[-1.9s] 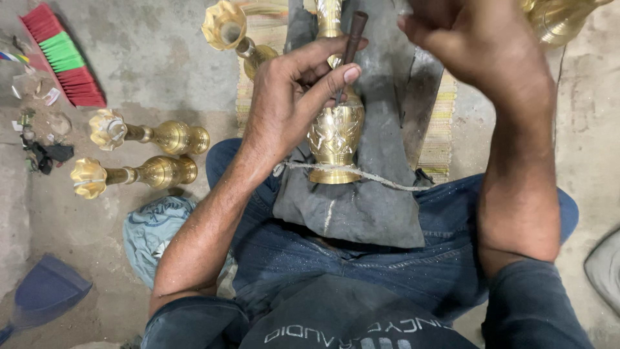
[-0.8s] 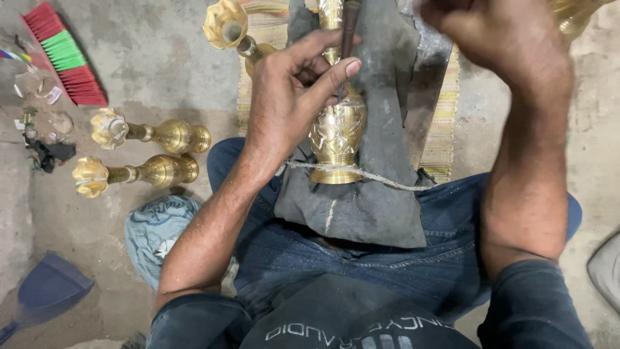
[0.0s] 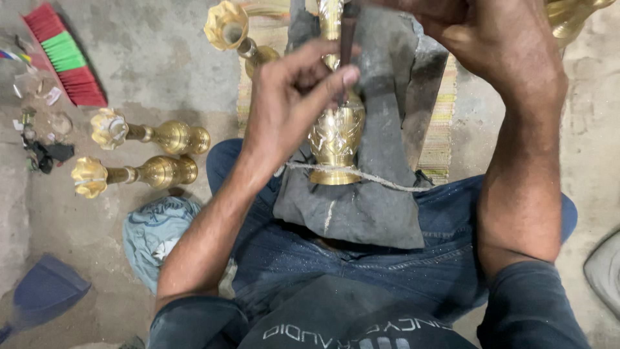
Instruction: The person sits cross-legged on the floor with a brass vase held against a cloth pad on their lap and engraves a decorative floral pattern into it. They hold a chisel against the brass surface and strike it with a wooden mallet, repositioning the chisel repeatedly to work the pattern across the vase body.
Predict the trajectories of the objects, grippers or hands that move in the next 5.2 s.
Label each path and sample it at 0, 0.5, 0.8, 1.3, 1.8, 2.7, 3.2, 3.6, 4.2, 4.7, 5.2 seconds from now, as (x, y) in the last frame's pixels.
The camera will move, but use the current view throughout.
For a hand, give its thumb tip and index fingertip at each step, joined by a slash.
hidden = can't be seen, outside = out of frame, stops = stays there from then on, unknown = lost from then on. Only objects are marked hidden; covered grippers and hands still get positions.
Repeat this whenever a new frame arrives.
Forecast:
dark metal chisel: (346, 50) (352, 72) (349, 61) (344, 47) (355, 53) (360, 59) (363, 72) (353, 70) (356, 72) (356, 70) (297, 102)
wooden block mallet: (426, 6) (438, 19) (450, 14) (446, 9) (445, 3) outside (409, 25) (412, 9) (445, 4) (405, 22) (405, 29)
left hand: (352, 79)/(351, 50) (353, 92)/(351, 63) (353, 86)/(350, 61) (354, 70)/(353, 47) (360, 68)/(360, 47) (366, 75)/(365, 52) (364, 88)/(365, 66) (355, 93)/(361, 67) (356, 96)/(364, 69) (357, 92)/(366, 65) (320, 117)/(309, 92)
right hand: (430, 19)/(443, 11) (453, 15)/(461, 6) (449, 25)/(455, 17) (431, 22)/(454, 14) unknown

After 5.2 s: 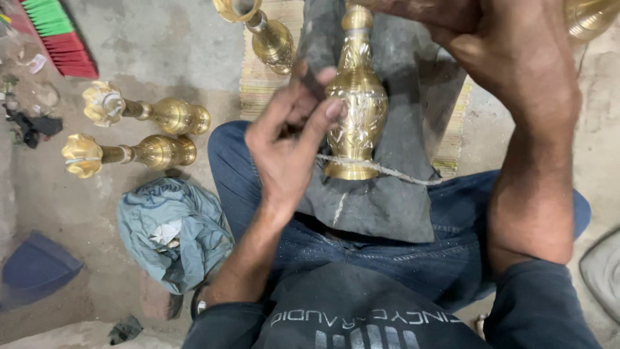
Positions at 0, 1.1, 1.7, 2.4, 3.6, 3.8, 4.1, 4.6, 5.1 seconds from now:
dark metal chisel: (312, 85) (308, 119) (327, 114) hidden hidden hidden hidden hidden hidden
wooden block mallet: (431, 10) (364, 53) (375, 73) (354, 107) (355, 132) (355, 139) (366, 132) (377, 134) (364, 128)
left hand: (336, 102)/(325, 74) (324, 123)/(308, 100) (348, 123)/(334, 120) (345, 130)/(328, 133) (342, 143)/(327, 137) (343, 141)/(327, 137) (343, 144)/(332, 142) stops
right hand: (437, 23)/(459, 17) (350, 112)/(387, 23) (411, 82)/(424, 57) (449, 77)/(439, 46) (451, 111)/(463, 85) (456, 112)/(469, 89) (452, 109)/(467, 88) (461, 103)/(467, 89) (460, 111)/(482, 103)

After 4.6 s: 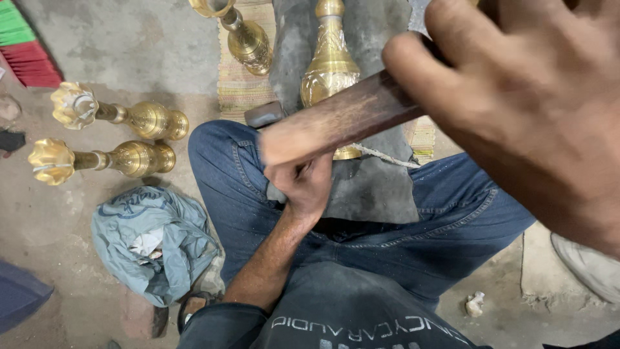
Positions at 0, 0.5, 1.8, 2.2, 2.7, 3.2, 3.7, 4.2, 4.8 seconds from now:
dark metal chisel: hidden hidden hidden (337, 106) hidden hidden hidden (223, 106) (288, 101)
wooden block mallet: (358, 111) (346, 108) (372, 63) (464, 52) (373, 74) (367, 75) (345, 91) (355, 38) (347, 39)
left hand: (330, 138)/(313, 136) (327, 141)/(314, 136) (336, 124)/(328, 106) (340, 125)/(336, 101) (337, 127)/(333, 108) (331, 128)/(328, 111) (317, 133)/(319, 118) (243, 112)/(224, 89) (304, 114)/(290, 91)
right hand: (433, 75)/(438, 60) (433, 84)/(452, 73) (428, 67)/(434, 49) (429, 49)/(432, 34) (436, 67)/(431, 55) (414, 61)/(415, 44) (398, 60)/(403, 45) (357, 65)/(383, 32) (341, 96)/(358, 28)

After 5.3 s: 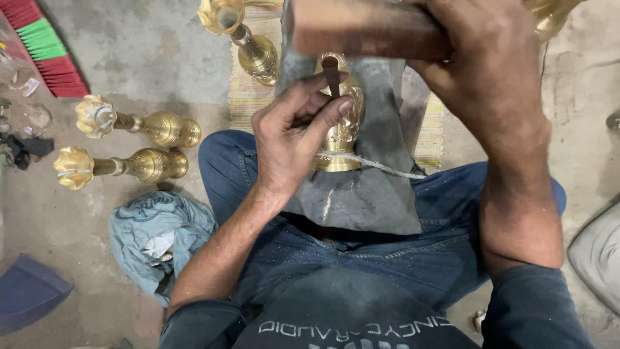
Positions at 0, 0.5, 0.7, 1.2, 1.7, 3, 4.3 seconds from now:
dark metal chisel: (334, 85) (344, 87) (343, 90) (346, 88) (348, 88) (348, 95) (346, 89)
wooden block mallet: (387, 31) (394, 40) (397, 43) (393, 33) (428, 38) (367, 57) (427, 32)
left hand: (346, 111)/(334, 83) (349, 110)/(341, 80) (347, 111)/(337, 83) (348, 113)/(340, 83) (350, 113)/(342, 83) (350, 116)/(347, 89) (348, 109)/(342, 81)

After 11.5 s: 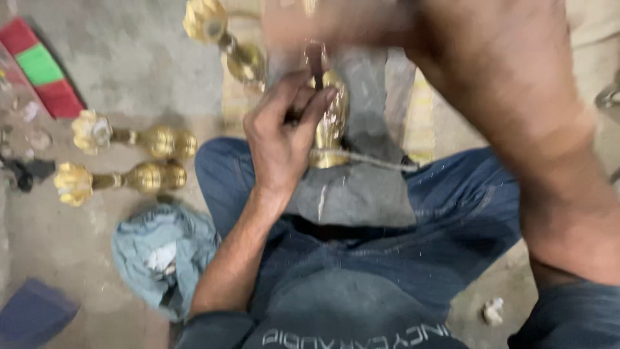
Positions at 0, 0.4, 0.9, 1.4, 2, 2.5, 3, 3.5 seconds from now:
dark metal chisel: (317, 68) (317, 84) (314, 93) (307, 99) hidden hidden (367, 88) (379, 96)
wooden block mallet: (358, 21) (357, 25) (350, 49) (328, 54) (327, 93) (359, 61) (428, 74) (455, 78)
left hand: (332, 96)/(314, 71) (331, 101)/(317, 84) (328, 103)/(310, 86) (323, 107)/(305, 112) (314, 120)/(298, 114) (334, 109)/(323, 96) (364, 109)/(367, 84) (362, 117)/(373, 93)
right hand: (434, 35)/(436, 8) (416, 40)/(426, 3) (419, 46)/(429, 21) (413, 45)/(417, 25) (412, 66)/(406, 37) (447, 65)/(454, 34) (429, 83)/(452, 83) (434, 88)/(462, 89)

